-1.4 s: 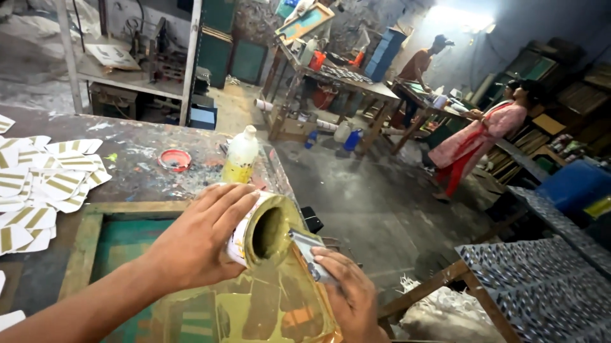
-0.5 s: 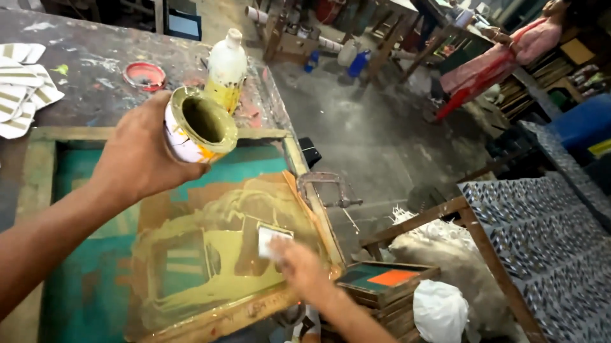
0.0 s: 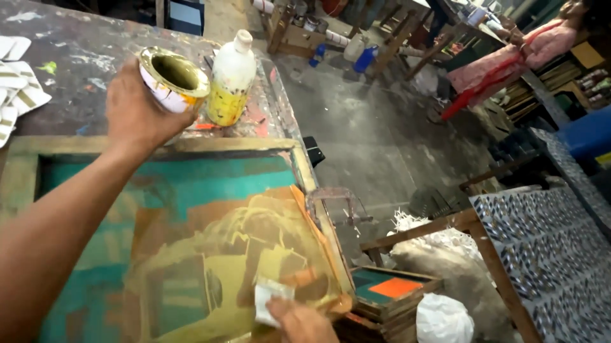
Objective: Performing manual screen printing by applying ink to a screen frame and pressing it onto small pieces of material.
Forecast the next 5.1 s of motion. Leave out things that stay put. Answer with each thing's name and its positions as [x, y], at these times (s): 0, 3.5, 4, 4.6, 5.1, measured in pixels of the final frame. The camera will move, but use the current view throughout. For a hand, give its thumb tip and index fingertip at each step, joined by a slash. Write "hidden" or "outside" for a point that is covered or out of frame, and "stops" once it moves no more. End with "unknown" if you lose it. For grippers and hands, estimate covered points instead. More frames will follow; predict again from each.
small metal squeegee: [272, 302] [276, 260] [284, 233] [253, 244] [243, 250]
right hand: [289, 316]/[281, 297] [276, 281]/[280, 268] [270, 232]/[275, 243] [249, 258]/[264, 260] [262, 260]/[247, 249]

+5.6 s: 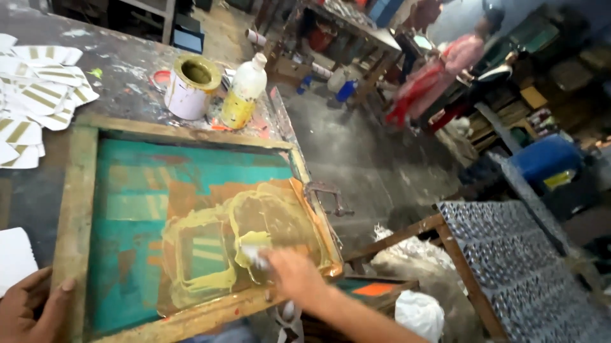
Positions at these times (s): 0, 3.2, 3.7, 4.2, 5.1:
small metal squeegee: [254, 255] hidden hidden hidden [261, 234]
wooden printing screen with green mesh: [196, 229] hidden hidden [341, 176] [205, 224]
small white fabric piece: hidden [87, 233] [202, 241] [211, 246] hidden
left hand: [67, 283]/[61, 272] [107, 261]/[110, 237] [232, 293]/[215, 250] [218, 287]/[201, 238] [71, 303]/[53, 283]

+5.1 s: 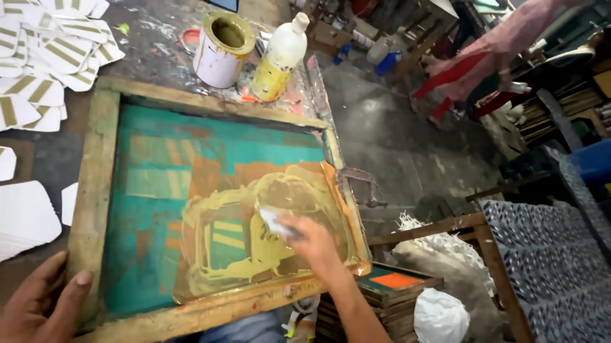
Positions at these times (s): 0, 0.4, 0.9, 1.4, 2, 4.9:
small metal squeegee: [279, 222] [229, 254] [224, 290] [234, 293] [221, 225] hidden
small white fabric piece: [70, 204] [70, 204] [70, 204] [70, 204] [70, 204] [215, 227]
left hand: [82, 277]/[66, 255] [107, 286]/[62, 262] [103, 283]/[61, 261] [62, 277]/[58, 263] [44, 278]/[57, 257] [245, 290]/[234, 236]
right hand: [288, 245]/[280, 222] [252, 265]/[235, 251] [247, 315]/[226, 293] [255, 309]/[234, 292] [249, 247]/[226, 228] unknown

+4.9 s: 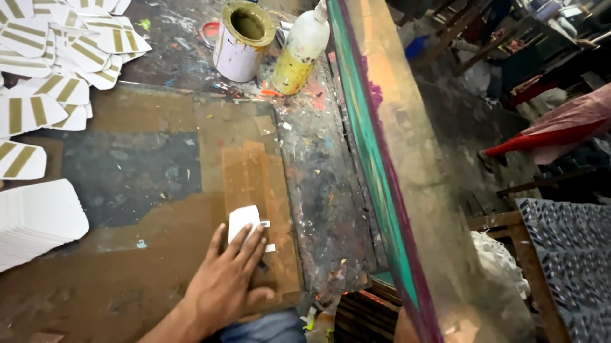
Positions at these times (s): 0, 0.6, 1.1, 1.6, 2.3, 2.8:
small metal squeegee: hidden hidden [354, 247] [258, 257] [251, 254] [252, 283]
wooden printing screen with green mesh: hidden hidden [296, 178] [242, 206] [236, 195] [236, 195]
left hand: [273, 292]/[263, 236] [271, 297]/[265, 241] [176, 275]/[170, 205] [134, 269]/[96, 247] stops

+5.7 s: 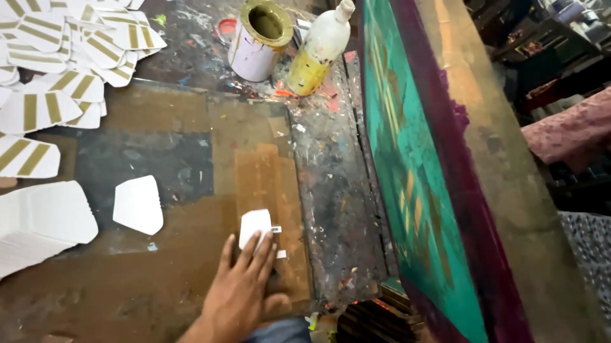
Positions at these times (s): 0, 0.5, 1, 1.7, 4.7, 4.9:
small metal squeegee: hidden [378, 249] [318, 253] [254, 228] hidden [458, 279]
wooden printing screen with green mesh: hidden [302, 181] [248, 216] [251, 206] hidden [393, 171]
small white fabric piece: [138, 204] [138, 204] [138, 204] [138, 204] [252, 237] [257, 240]
left hand: [287, 296]/[270, 240] [179, 292]/[175, 218] [101, 264]/[104, 250] [145, 275]/[107, 250] [279, 308]/[275, 250] [280, 330]/[275, 265]

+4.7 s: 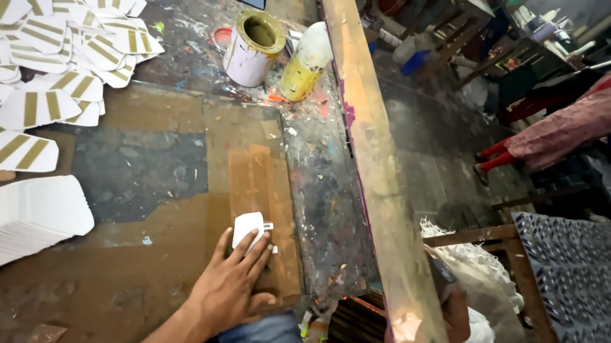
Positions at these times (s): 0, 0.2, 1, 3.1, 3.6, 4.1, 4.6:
small metal squeegee: hidden [444, 272] [251, 236] hidden hidden [393, 247] [291, 256]
wooden printing screen with green mesh: hidden [384, 169] [247, 200] hidden hidden [328, 176] [241, 201]
small white fabric piece: hidden hidden hidden [56, 198] [230, 214] [255, 227] hidden
left hand: [275, 299]/[271, 244] [277, 319]/[272, 258] [136, 264]/[97, 237] [134, 237]/[72, 208] [262, 267]/[246, 218] [240, 271]/[227, 207] [122, 254]/[88, 231]

